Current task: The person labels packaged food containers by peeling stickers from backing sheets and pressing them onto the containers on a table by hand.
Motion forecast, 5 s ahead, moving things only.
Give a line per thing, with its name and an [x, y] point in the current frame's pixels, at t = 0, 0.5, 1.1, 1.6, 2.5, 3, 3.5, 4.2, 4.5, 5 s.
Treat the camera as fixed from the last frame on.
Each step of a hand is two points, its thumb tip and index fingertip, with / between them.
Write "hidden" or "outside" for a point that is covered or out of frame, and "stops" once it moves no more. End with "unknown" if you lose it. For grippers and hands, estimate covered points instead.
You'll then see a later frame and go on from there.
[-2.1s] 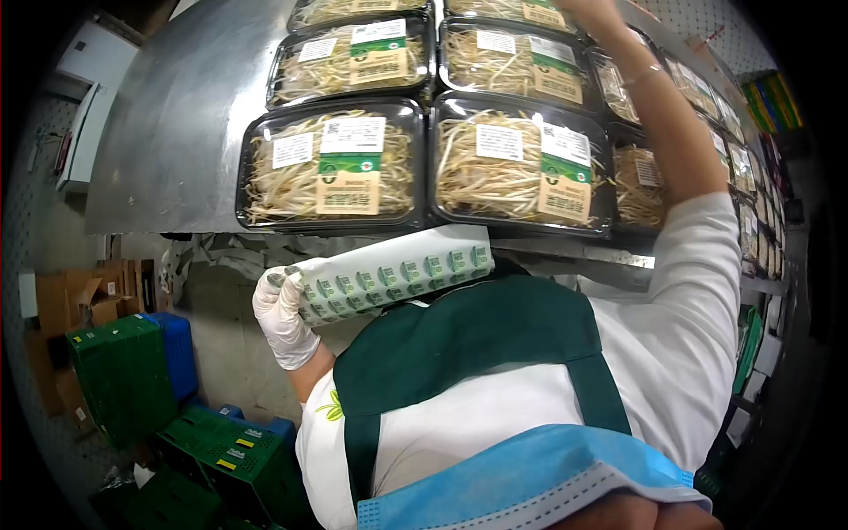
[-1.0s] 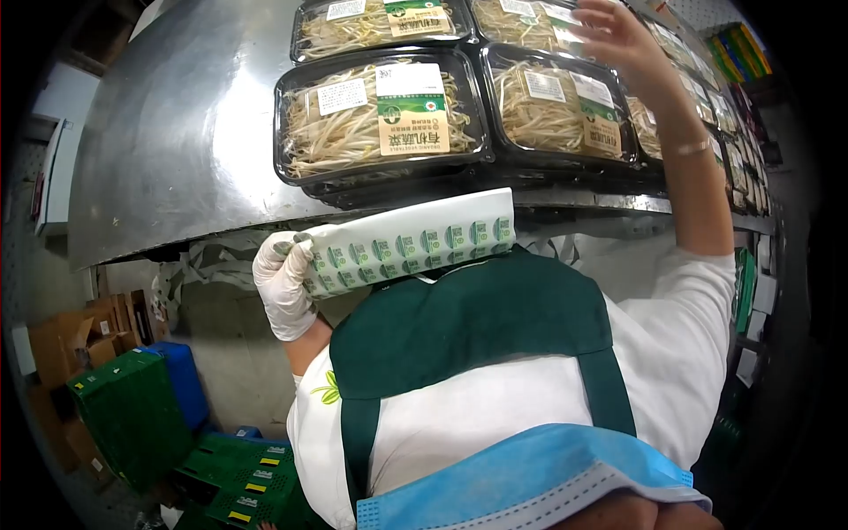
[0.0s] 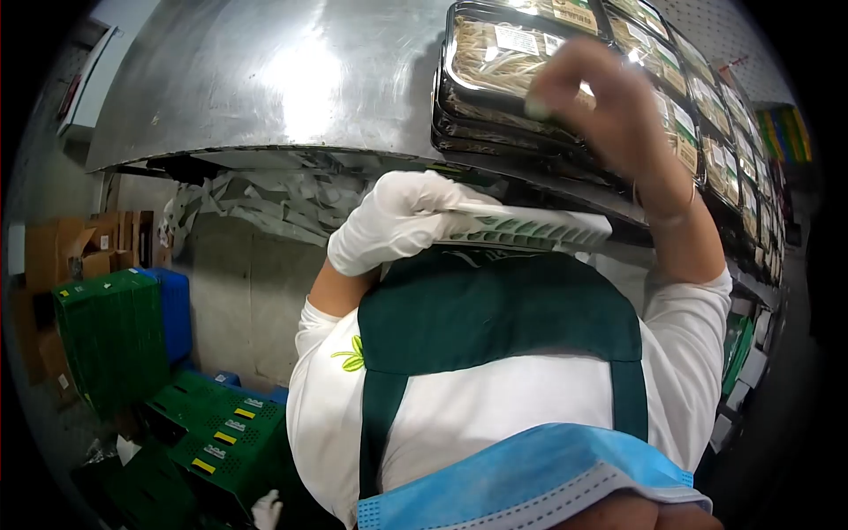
sheet of green stickers: [523, 228] [487, 223] [464, 208] [483, 183] [426, 178] [364, 120] stops
labeled bean sprout tray: [523, 64] [523, 64] [523, 64] [523, 64] [523, 64] [523, 64] [539, 82] [555, 198] [541, 329] [592, 478]
labeled bean sprout tray: [537, 11] [537, 11] [537, 11] [537, 11] [537, 11] [537, 11] [535, 5] outside [593, 109] [641, 417]
labeled bean sprout tray: [719, 170] [719, 170] [719, 170] [719, 170] hidden hidden [735, 179] [642, 107] [645, 393] outside
labeled bean sprout tray: [705, 99] [705, 99] [705, 99] [705, 99] [705, 99] [718, 106] [730, 112] [725, 83] [713, 445] outside
left hand: [468, 229]/[483, 208] [435, 209]/[445, 177] [348, 166]/[349, 144] [407, 170]/[384, 134] [320, 152]/[321, 140] [281, 108]/[233, 118] outside/[493, 4] outside [619, 173]/[588, 141] [638, 458]/[635, 460]
right hand: [541, 90]/[543, 95] outside [564, 163]/[556, 111] [590, 139]/[586, 128] [543, 95]/[539, 88] outside [703, 104]/[704, 114] [722, 79]/[720, 82] [711, 423]/[710, 419] outside

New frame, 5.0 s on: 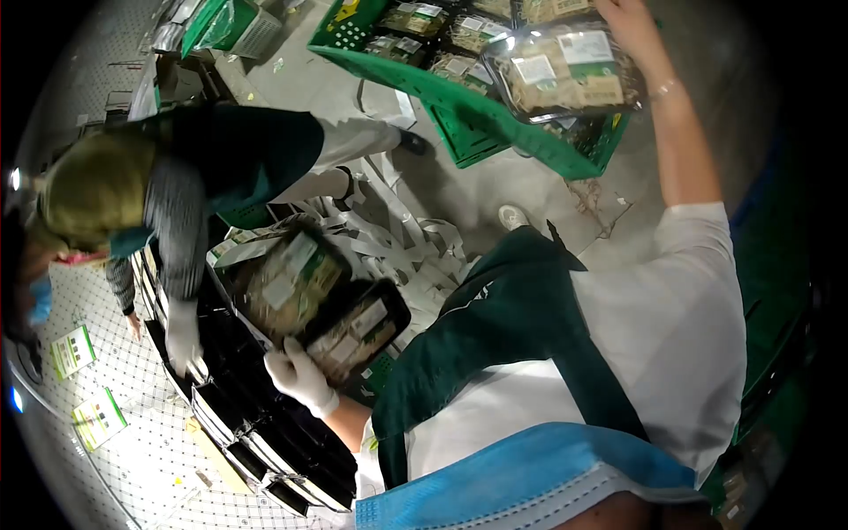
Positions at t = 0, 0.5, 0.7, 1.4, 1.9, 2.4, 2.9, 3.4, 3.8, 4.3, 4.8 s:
labeled bean sprout tray: [358, 331] [503, 117] [560, 85] [559, 81] hidden hidden hidden hidden hidden hidden hidden
labeled bean sprout tray: [292, 278] [468, 58] [567, 26] [481, 31] hidden hidden hidden hidden hidden hidden hidden
labeled bean sprout tray: [556, 9] [596, 30] hidden hidden hidden hidden hidden hidden hidden hidden hidden
labeled bean sprout tray: [285, 505] [285, 505] [285, 505] [285, 505] [285, 505] [284, 500] [257, 460] [261, 463] [229, 466] [277, 274] [406, 144]
labeled bean sprout tray: [245, 467] [245, 467] [245, 467] [245, 467] [245, 467] [245, 467] [245, 467] [241, 468] [183, 465] [226, 195] [521, 57]
labeled bean sprout tray: hidden hidden hidden hidden hidden [213, 431] [192, 415] [220, 402] [288, 305] [453, 70] [420, 36]
left hand: [288, 341]/[293, 362] [429, 48]/[430, 54] [530, 9]/[528, 10] [494, 44]/[486, 35] [284, 472]/[277, 469] [297, 516]/[302, 514] [266, 485]/[269, 486] [249, 480]/[259, 476] [204, 481]/[206, 483] [194, 253]/[194, 249] [372, 63]/[355, 42]
right hand: outside/[590, 0] [611, 22]/[610, 17] [686, 96]/[689, 93] [568, 104]/[558, 72] [352, 213]/[354, 203] [201, 423]/[192, 409] [178, 411]/[177, 404] [210, 369]/[216, 364] [358, 243]/[366, 250] [492, 97]/[509, 105] [577, 66]/[578, 53]

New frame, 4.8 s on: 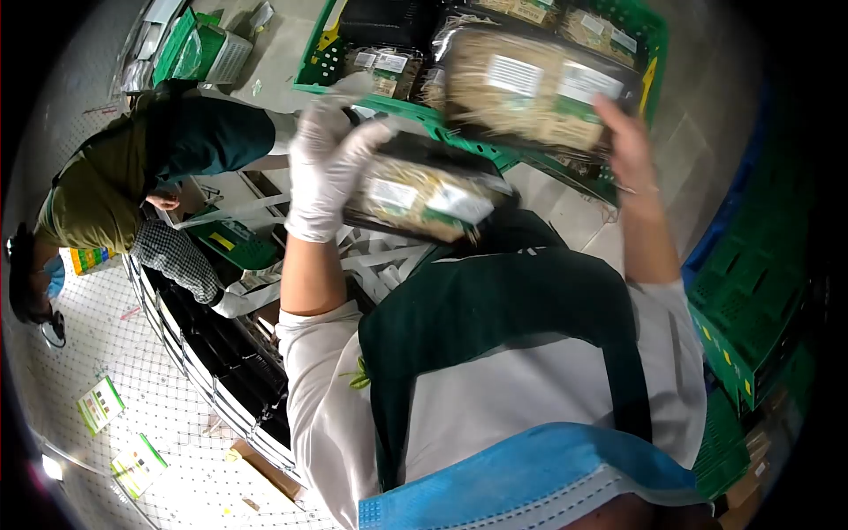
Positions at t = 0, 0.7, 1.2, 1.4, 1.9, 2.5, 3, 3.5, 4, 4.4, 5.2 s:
sheet of green stickers: [440, 498] [440, 498] [440, 498] [440, 498] [444, 497] [422, 511] [390, 495] [388, 499] [418, 504] [429, 502] [435, 500]
labeled bean sprout tray: [427, 193] [411, 106] hidden hidden hidden hidden hidden hidden hidden hidden hidden
labeled bean sprout tray: [537, 90] [565, 132] hidden hidden hidden hidden hidden hidden hidden hidden hidden
left hand: [387, 124]/[362, 98] [430, 78]/[422, 69] [404, 425]/[406, 424] [453, 486]/[454, 483] [463, 505]/[472, 506] outside [401, 523]/[400, 526] [398, 521]/[398, 522] [423, 527]/[423, 526] [438, 521]/[438, 521] [451, 516]/[451, 516]
right hand: [594, 96]/[590, 75] [611, 137]/[614, 108] [447, 79]/[453, 60] [309, 270]/[305, 255] [367, 439]/[360, 437] [392, 509]/[384, 517] [359, 502]/[355, 501] [350, 503]/[346, 503] [390, 518]/[393, 522] outside [351, 505]/[337, 518]

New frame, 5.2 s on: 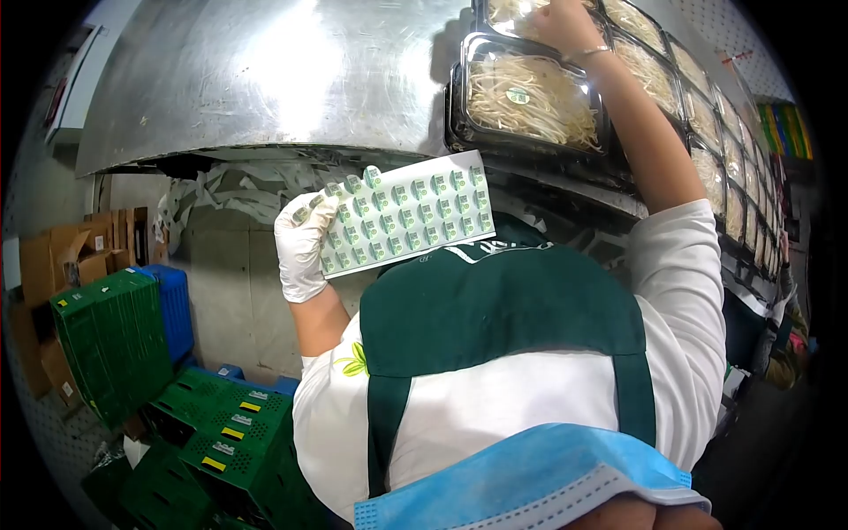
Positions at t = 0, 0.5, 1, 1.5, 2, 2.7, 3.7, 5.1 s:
sheet of green stickers: [404, 212] [416, 194] [487, 170] [607, 199] [579, 250] [605, 221] [561, 258] [710, 260]
left hand: [332, 204]/[329, 199] [328, 211]/[324, 207] [342, 206]/[336, 191] [538, 165]/[541, 138] [536, 193]/[542, 193] [515, 175]/[525, 186] [473, 211]/[479, 216] [678, 243]/[676, 234]
right hand: [533, 14]/outside outside [626, 23]/[635, 29] [639, 76]/[631, 47] [571, 195]/[560, 183] [643, 65]/[657, 33] [705, 158]/[727, 150] [720, 174]/[720, 170]

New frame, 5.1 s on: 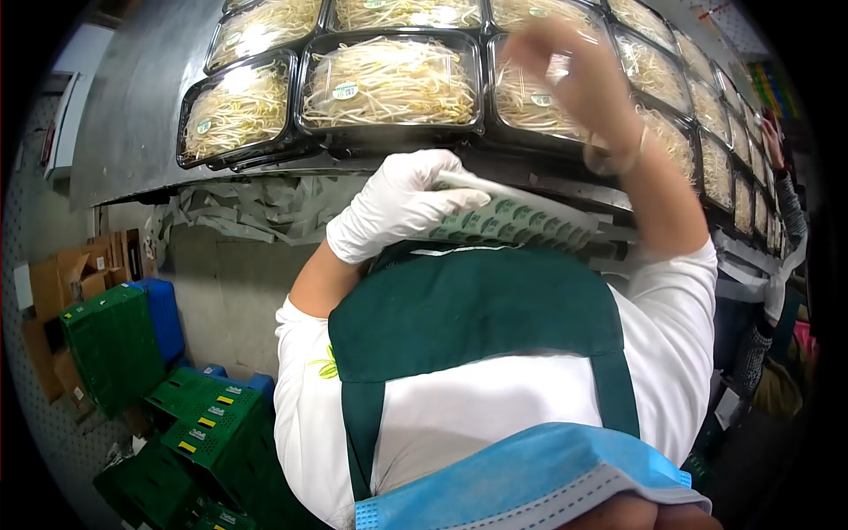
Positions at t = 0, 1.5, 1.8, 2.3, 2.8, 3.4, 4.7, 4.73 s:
sheet of green stickers: [510, 216] [450, 344] [521, 329] [579, 271] [579, 257] [549, 243] [614, 229] [621, 229]
left hand: [467, 201]/[469, 187] [388, 351]/[372, 338] [438, 347]/[438, 331] [515, 268]/[507, 263] [525, 222]/[523, 220] [491, 223]/[490, 221] [569, 229]/[560, 208] [576, 226]/[569, 206]
right hand: [506, 57]/[510, 52] [526, 316]/[518, 281] [591, 293]/[593, 273] [647, 250]/[660, 221] [648, 249]/[652, 242] [674, 93]/[697, 67] [709, 64]/[713, 62] [707, 61]/[711, 60]

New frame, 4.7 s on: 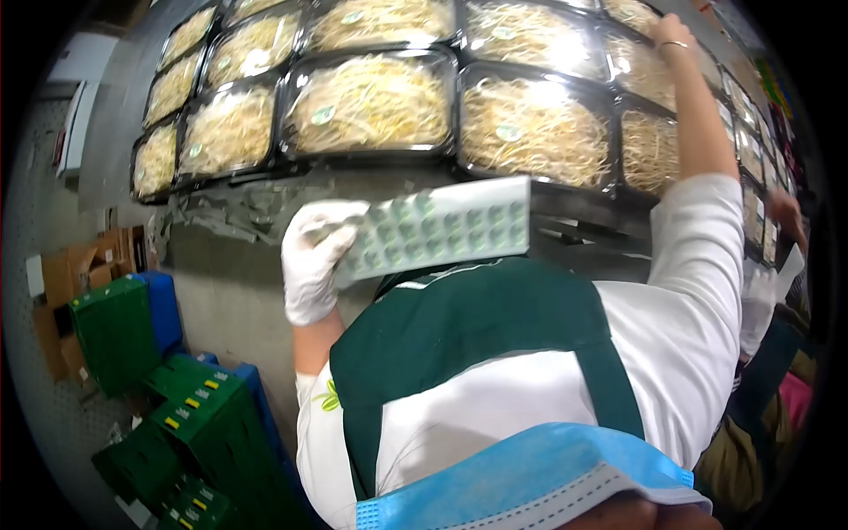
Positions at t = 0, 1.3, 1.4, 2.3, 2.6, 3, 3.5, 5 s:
sheet of green stickers: [435, 229] [504, 256] [509, 256] [507, 271] [485, 284] [498, 287] [616, 371] [742, 250]
left hand: [353, 231]/[346, 211] [437, 215]/[441, 224] [441, 217]/[444, 228] [449, 227]/[448, 245] [444, 246]/[435, 260] [465, 273]/[466, 265] [624, 357]/[627, 349] [738, 244]/[736, 237]
right hand: [647, 13]/[654, 12] [634, 65]/[650, 68] [662, 73]/[683, 78] [714, 194]/[728, 182] [648, 284]/[666, 269] [577, 408]/[601, 413] [589, 461]/[591, 470] [783, 278]/[789, 266]

